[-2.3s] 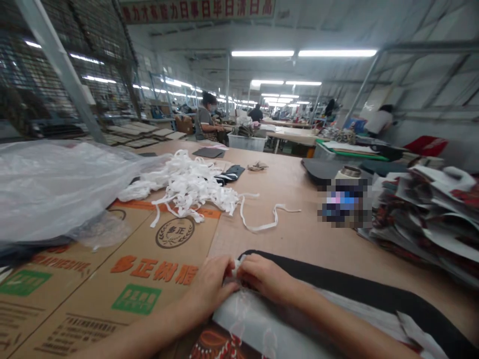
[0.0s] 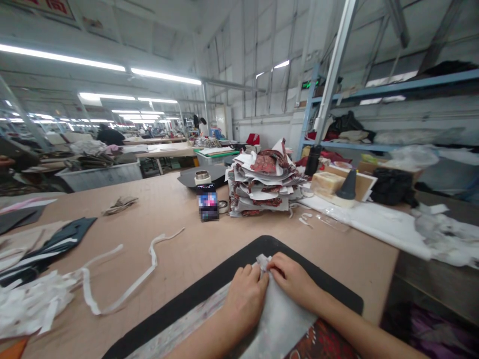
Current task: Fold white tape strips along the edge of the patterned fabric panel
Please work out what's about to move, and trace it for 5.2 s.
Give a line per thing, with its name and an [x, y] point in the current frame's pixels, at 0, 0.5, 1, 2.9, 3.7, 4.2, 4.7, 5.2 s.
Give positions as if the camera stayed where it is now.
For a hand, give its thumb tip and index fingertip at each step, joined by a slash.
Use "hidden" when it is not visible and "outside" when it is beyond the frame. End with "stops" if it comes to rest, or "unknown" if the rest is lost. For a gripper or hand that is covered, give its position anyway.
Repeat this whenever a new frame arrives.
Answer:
white tape strip: [131, 290] [131, 290] [131, 290] [131, 290] [131, 290] [148, 272] [180, 288] [189, 262]
red patterned fabric panel with white backing: [258, 337] [258, 327] [237, 325] [209, 325] [199, 336] [195, 318] stops
right hand: [274, 269]/[268, 272] [270, 266]/[269, 271] [268, 264]/[268, 265] [220, 317]/[224, 312] [274, 274]/[260, 276] [113, 331]/[117, 313] [204, 259]/[202, 264] [213, 252]/[214, 255]

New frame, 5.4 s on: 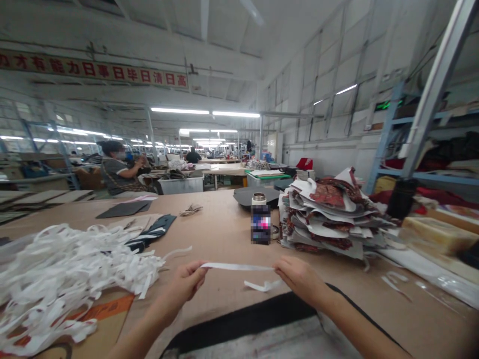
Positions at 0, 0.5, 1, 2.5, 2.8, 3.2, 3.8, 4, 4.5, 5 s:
white tape strip: [243, 267] [305, 284] [271, 284] [277, 299] [259, 297] [254, 257] [255, 247] [253, 242] [254, 232] [256, 232]
thin beige backing strip: hidden [205, 285] [189, 265] stops
left hand: [210, 265]/[213, 267] [208, 282]/[218, 254] [287, 305]/[286, 315] [245, 279]/[243, 291] [254, 299]/[258, 308] [225, 255]/[217, 261] [212, 241]/[206, 246] [207, 237]/[203, 239] [201, 230]/[197, 232] [199, 229]/[197, 233]
right hand: [277, 269]/[277, 274] [301, 240]/[294, 239] [273, 285]/[265, 261] [286, 259]/[281, 260] [262, 296]/[258, 310] [292, 257]/[293, 266] [305, 253]/[304, 257] [306, 250]/[304, 253] [310, 233]/[310, 236] [315, 230]/[313, 230]

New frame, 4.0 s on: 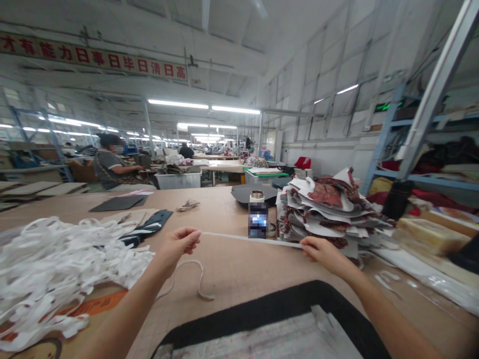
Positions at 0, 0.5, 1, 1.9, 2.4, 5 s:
white tape strip: [251, 239] [251, 229] [254, 229] [252, 237] [252, 238] outside
left hand: [204, 233]/[199, 236] [198, 226]/[194, 228] [196, 225]/[193, 229] [202, 235]/[197, 236] [202, 236]/[197, 237] outside
right hand: [303, 248]/[301, 251] [308, 232]/[308, 234] [313, 229]/[311, 229] [304, 235]/[307, 234] [304, 238]/[306, 236] unknown

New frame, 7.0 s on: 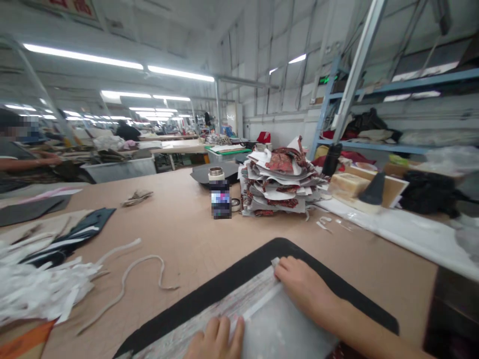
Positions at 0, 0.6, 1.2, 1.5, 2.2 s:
white tape strip: [251, 310] [245, 314] [273, 292] hidden hidden
red patterned fabric panel with white backing: [262, 331] [262, 331] [261, 318] [265, 318] [261, 325]
right hand: [282, 279]/[278, 286] [298, 290]/[286, 290] [299, 286]/[296, 288] [301, 281]/[298, 286] [295, 282]/[280, 277]

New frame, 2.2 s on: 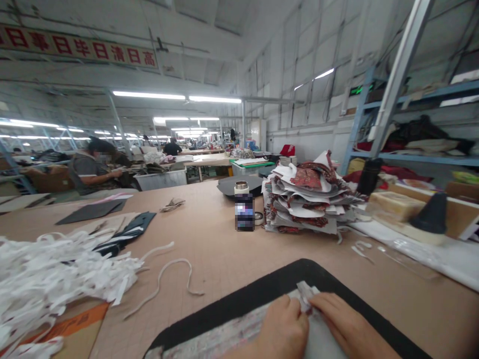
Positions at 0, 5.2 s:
red patterned fabric panel with white backing: [288, 346] [243, 347]
right hand: [325, 314]/[307, 304] outside

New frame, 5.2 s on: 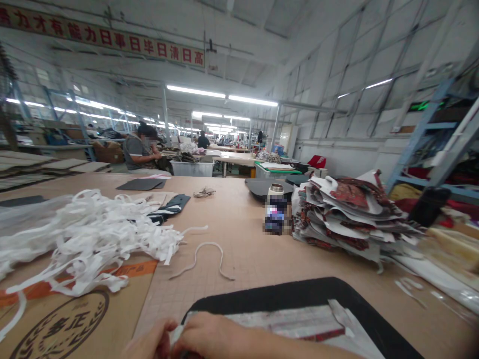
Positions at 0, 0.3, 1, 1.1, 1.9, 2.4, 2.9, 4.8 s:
red patterned fabric panel with white backing: [288, 337] outside outside outside [279, 355] outside outside [268, 338]
right hand: outside [189, 357]/outside [186, 344]/[184, 348] [184, 340]/[184, 341] outside/[268, 358] [358, 327]/[347, 326] [357, 328]/[346, 326] [288, 352]/[291, 347]

